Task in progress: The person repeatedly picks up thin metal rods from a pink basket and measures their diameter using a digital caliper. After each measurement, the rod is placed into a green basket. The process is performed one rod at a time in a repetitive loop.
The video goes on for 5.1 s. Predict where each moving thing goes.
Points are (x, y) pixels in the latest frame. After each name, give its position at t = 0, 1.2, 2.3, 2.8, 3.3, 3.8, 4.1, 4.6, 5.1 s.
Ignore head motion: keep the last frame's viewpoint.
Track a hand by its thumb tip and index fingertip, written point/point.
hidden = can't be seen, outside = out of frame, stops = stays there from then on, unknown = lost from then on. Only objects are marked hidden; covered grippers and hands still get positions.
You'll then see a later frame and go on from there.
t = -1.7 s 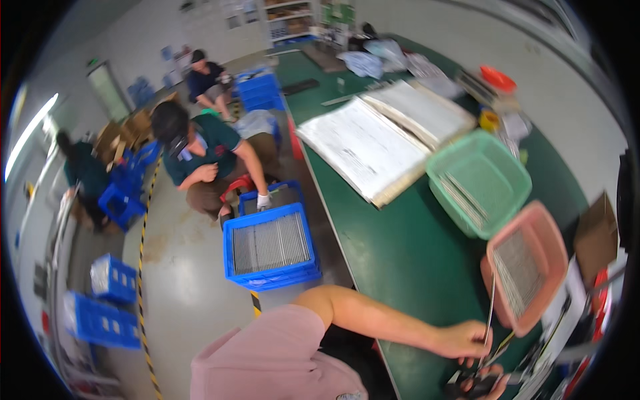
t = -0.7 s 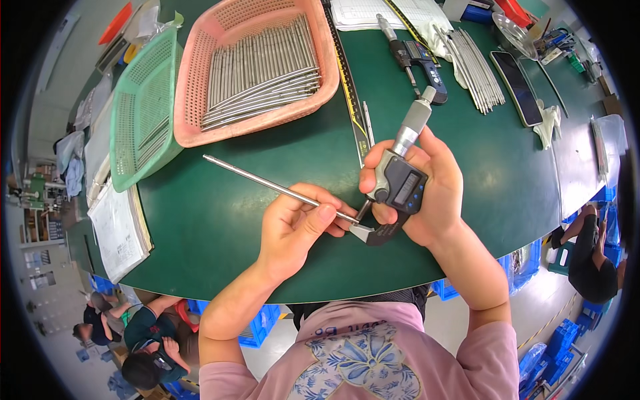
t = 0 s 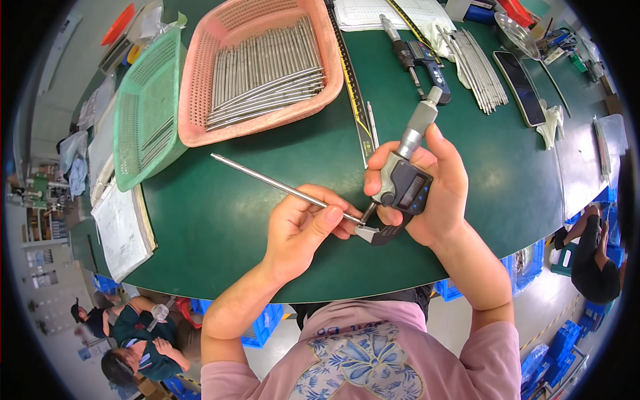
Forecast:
thin metal rod: (288, 189) (291, 195) (286, 198) (289, 201) (291, 199) (288, 207) (289, 206) (286, 211) (288, 215)
left hand: (336, 210)/(341, 204) (339, 212)/(340, 204) (344, 225)/(337, 212) (347, 226)/(341, 213) (346, 224)/(336, 213) (348, 232)/(339, 215) (349, 231)/(341, 214) (348, 233)/(338, 216) (351, 243)/(345, 222)
right hand: (437, 123)/(376, 163) (426, 123)/(372, 164) (426, 125)/(369, 167) (432, 124)/(372, 171) (424, 123)/(368, 168) (426, 123)/(370, 170) (426, 123)/(370, 174) (422, 124)/(366, 170) (420, 124)/(372, 177)

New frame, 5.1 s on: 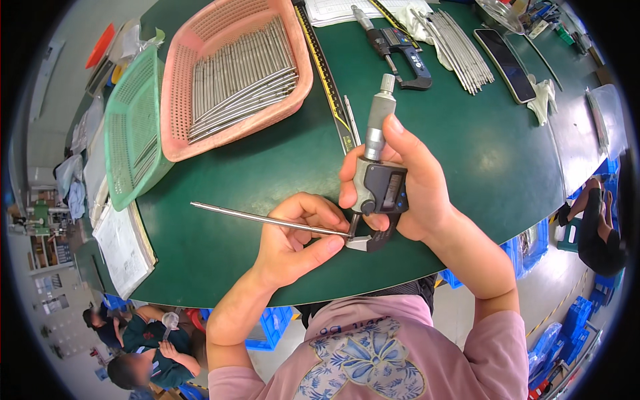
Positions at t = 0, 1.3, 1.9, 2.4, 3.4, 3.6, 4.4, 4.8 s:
right hand: (395, 113)/(351, 174) (402, 117)/(349, 172) (402, 118)/(346, 171) (401, 119)/(347, 175) (406, 116)/(346, 175) stops

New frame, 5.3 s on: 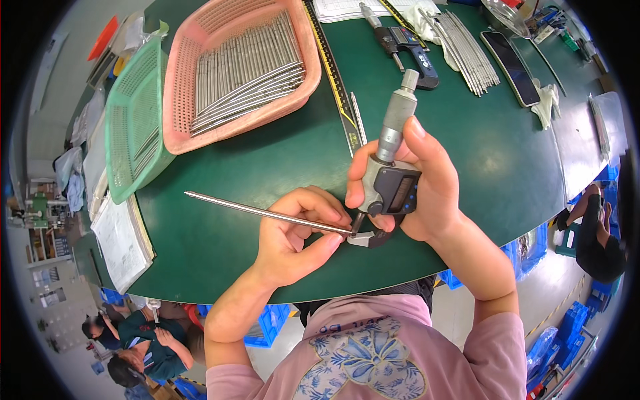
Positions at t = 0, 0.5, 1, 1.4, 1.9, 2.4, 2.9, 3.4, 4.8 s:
digital micrometer: (390, 183) (387, 183) (390, 185) (391, 183) (392, 182) (393, 184) (389, 181) (391, 184) (367, 199)
thin metal rod: (270, 214) (267, 211) (268, 211) (267, 212) (265, 212) (266, 213) (265, 213) hidden (298, 290)
right hand: (415, 115)/(355, 172) (415, 114)/(352, 171) (421, 115)/(354, 174) (420, 111)/(354, 172) (424, 110)/(353, 169) (427, 111)/(354, 172) (422, 112)/(353, 172) (423, 116)/(355, 172) (340, 236)/(336, 213)

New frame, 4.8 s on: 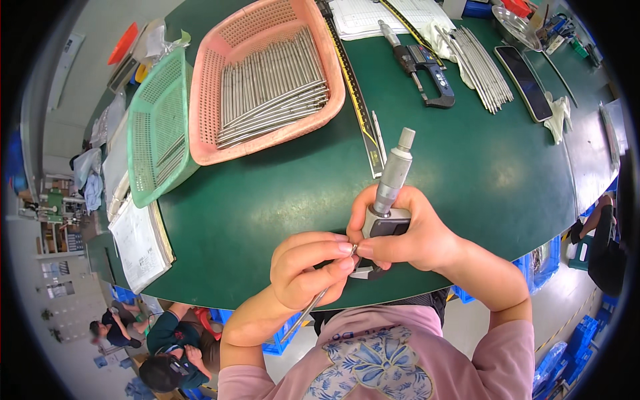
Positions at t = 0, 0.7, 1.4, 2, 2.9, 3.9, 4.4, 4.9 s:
digital micrometer: (386, 215) (388, 213) (402, 209) (400, 213) stops
thin metal rod: (318, 298) (322, 290) (295, 266) (294, 267) (294, 265) (292, 261) stops
left hand: (351, 251)/(353, 261) (355, 253)/(352, 257) (360, 272)/(357, 264) (360, 274)/(357, 267) (357, 274)/(355, 266) stops
right hand: (360, 249)/(357, 228) (372, 227)/(359, 222) (417, 142)/(371, 203) (417, 146)/(366, 214) (418, 148)/(363, 220) (413, 144)/(361, 215) (418, 153)/(364, 218) (415, 148)/(360, 215)

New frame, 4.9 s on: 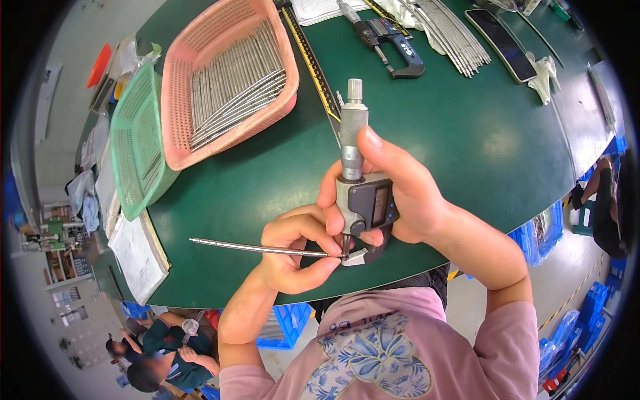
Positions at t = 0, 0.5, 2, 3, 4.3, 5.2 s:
digital micrometer: (362, 196) (366, 195) (367, 181) (361, 180) (377, 170) (372, 171)
thin metal rod: (267, 249) (264, 249) (135, 182) hidden hidden hidden
left hand: (335, 261)/(331, 249) (338, 256)/(330, 244) (127, 201)/(126, 205) (221, 113)/(218, 110) (275, 208)/(278, 196) (317, 217)/(286, 194)
right hand: (370, 121)/(326, 200) (378, 117)/(327, 195) (383, 122)/(342, 166) (370, 147)/(332, 165) (401, 105)/(344, 158) (393, 109)/(339, 163)

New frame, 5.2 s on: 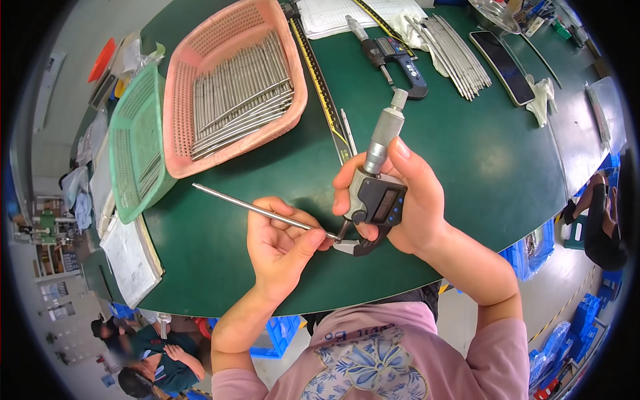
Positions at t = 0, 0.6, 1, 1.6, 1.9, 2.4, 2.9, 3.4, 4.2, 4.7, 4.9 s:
digital micrometer: (376, 192) (372, 192) (373, 193) (372, 196) (367, 196) (374, 293) (365, 266) (352, 248) (377, 202) (386, 182) (385, 185)
thin metal rod: (267, 213) (267, 215) (264, 226) (264, 226) (263, 224) (359, 127) (423, 59) hidden hidden hidden hidden
thin metal rod: hidden hidden hidden hidden hidden hidden hidden hidden (172, 117) (250, 205) (256, 205)
left hand: (318, 233)/(288, 209) (318, 233)/(287, 211) (318, 242)/(287, 214) (314, 241)/(289, 215) (308, 234)/(286, 214) (397, 168)/(377, 163) (443, 72)/(428, 79) (232, 103)/(235, 97) (192, 134)/(194, 116) (265, 210)/(262, 199) (271, 214)/(269, 199)
right hand: (400, 134)/(343, 182) (402, 127)/(341, 180) (396, 128)/(340, 181) (393, 128)/(340, 188) (387, 132)/(336, 187) (364, 246)/(332, 317) (352, 198)/(324, 283) (360, 184)/(314, 253) (409, 128)/(342, 188) (424, 120)/(359, 161) (420, 121)/(355, 166)

